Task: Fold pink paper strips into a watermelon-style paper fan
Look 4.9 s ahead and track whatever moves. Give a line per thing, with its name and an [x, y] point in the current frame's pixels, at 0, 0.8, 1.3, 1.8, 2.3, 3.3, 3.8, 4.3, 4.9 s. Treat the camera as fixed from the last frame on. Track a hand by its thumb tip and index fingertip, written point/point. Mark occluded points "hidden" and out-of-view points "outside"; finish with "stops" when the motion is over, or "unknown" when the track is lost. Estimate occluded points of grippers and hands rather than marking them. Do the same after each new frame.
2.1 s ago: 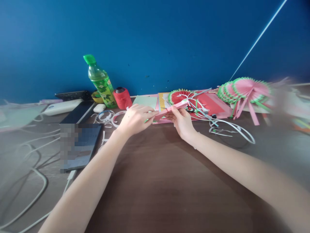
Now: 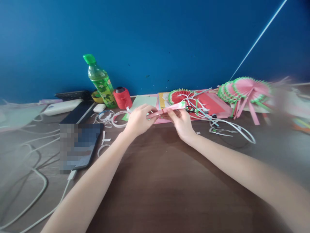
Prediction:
pleated pink paper fan with green edge: [165, 111] [163, 112] [164, 111] [161, 117] [160, 120] [151, 116] [150, 121] [149, 117] [151, 117]
left hand: [156, 116]/[157, 114] [155, 117]/[158, 109] [158, 120]/[158, 108] [160, 119]/[158, 124] [164, 120]/[165, 122] [155, 112]/[152, 115] [154, 120]/[153, 123] [152, 116]/[152, 115] [154, 111]/[153, 110]
right hand: [168, 109]/[166, 110] [168, 109]/[167, 111] [170, 107]/[167, 110] [165, 112]/[162, 110] [165, 113]/[161, 107] [163, 118]/[166, 110] [160, 121]/[162, 111] [158, 122]/[165, 120] [156, 123]/[164, 121]

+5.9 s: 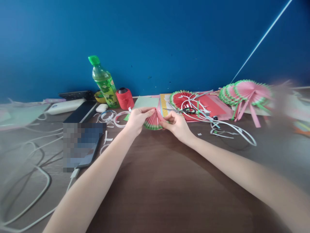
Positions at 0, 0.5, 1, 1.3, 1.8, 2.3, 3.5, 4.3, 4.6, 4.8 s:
pleated pink paper fan with green edge: [154, 119] [155, 119] [156, 119] [157, 119] [157, 115] [159, 118] [157, 119] [157, 115] [166, 109] [168, 110]
left hand: [158, 110]/[156, 109] [159, 110]/[157, 109] [159, 109]/[158, 109] [159, 109]/[159, 110] [164, 114]/[164, 114] [161, 111]/[164, 107] [160, 108]/[163, 112] [153, 105]/[158, 109] [135, 109]/[139, 108] [131, 118]/[129, 119]
right hand: [158, 124]/[167, 122] [159, 124]/[167, 121] [159, 122]/[165, 119] [161, 120]/[159, 115] [159, 124]/[155, 123] [164, 112]/[161, 118] [155, 127]/[154, 126] [158, 121]/[156, 117] [167, 114]/[166, 105] [169, 115]/[169, 103]

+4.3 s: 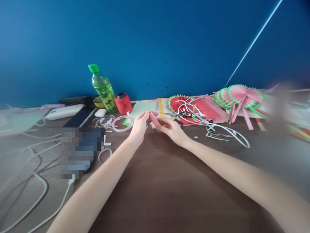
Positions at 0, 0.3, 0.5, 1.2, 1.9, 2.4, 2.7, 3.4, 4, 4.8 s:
pleated pink paper fan with green edge: [155, 120] [163, 114] [165, 115] [166, 116] [165, 111] [158, 106] [151, 103] stops
white tape roll: [123, 124] [123, 124] [124, 124] [122, 117] [122, 121] stops
left hand: [151, 110]/[155, 114] [134, 115]/[137, 113] [130, 123]/[128, 124] [128, 111]/[125, 116] [149, 123]/[151, 120] [151, 126]/[155, 124] [155, 127]/[159, 121] stops
right hand: [156, 125]/[153, 121] [164, 118]/[163, 110] [166, 119]/[166, 108] [165, 119]/[165, 111] [171, 117]/[168, 112] [166, 114]/[160, 114] [165, 116]/[162, 116] [169, 116]/[161, 115] [167, 117]/[164, 117] [169, 120]/[164, 116]

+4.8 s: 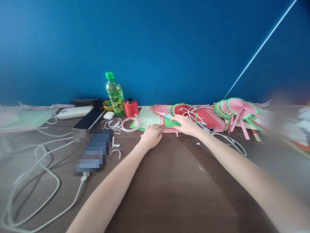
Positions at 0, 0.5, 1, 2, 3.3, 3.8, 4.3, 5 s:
pink square paper sheet: hidden hidden [171, 124] [170, 124] [179, 120] [163, 147] [170, 125] [168, 136]
right hand: [174, 125]/[170, 122] [175, 125]/[170, 120] [180, 121]/[171, 116] [174, 120]/[173, 125] [176, 101]/[179, 106] [173, 120]/[172, 123] [192, 105]/[189, 109] [154, 160]/[156, 156]

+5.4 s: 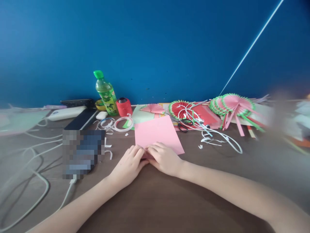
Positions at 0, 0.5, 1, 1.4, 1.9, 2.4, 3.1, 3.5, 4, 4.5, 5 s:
pink square paper sheet: [158, 136] [154, 139] [154, 140] [154, 142] [154, 141] stops
left hand: [146, 159]/[144, 160] [140, 155]/[139, 160] [141, 157]/[141, 161] [140, 160]/[141, 161] [139, 159]/[153, 160] [139, 159]/[153, 161] [137, 161]/[157, 162] [131, 160]/[149, 165] [142, 164]/[146, 164] [143, 157]/[144, 159] [146, 156]/[143, 160]
right hand: [148, 159]/[146, 155] [164, 152]/[167, 155] [164, 152]/[169, 155] [164, 155]/[172, 156] [165, 156]/[173, 156] [164, 157]/[173, 156] [169, 156]/[159, 162] [176, 155]/[168, 161] [177, 159]/[178, 156] [171, 155]/[172, 157] [169, 153]/[172, 156]

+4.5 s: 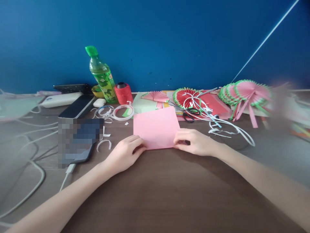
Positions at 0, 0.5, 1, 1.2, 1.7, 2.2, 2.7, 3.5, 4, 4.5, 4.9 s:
left hand: [144, 147]/[145, 150] [147, 146]/[144, 151] [150, 144]/[148, 147] [149, 145]/[147, 146] [149, 145]/[149, 145] [141, 147]/[156, 150] [142, 146]/[157, 151] [146, 153]/[143, 148] [144, 141]/[141, 143] [146, 142]/[145, 139] [142, 143]/[162, 145]
right hand: [175, 146]/[177, 148] [173, 144]/[176, 147] [175, 141]/[181, 145] [174, 140]/[183, 142] [174, 141]/[177, 141] [181, 140]/[166, 145] [182, 141]/[166, 148] [181, 147]/[183, 142] [180, 139]/[187, 140] [180, 138]/[181, 137] [186, 139]/[165, 143]

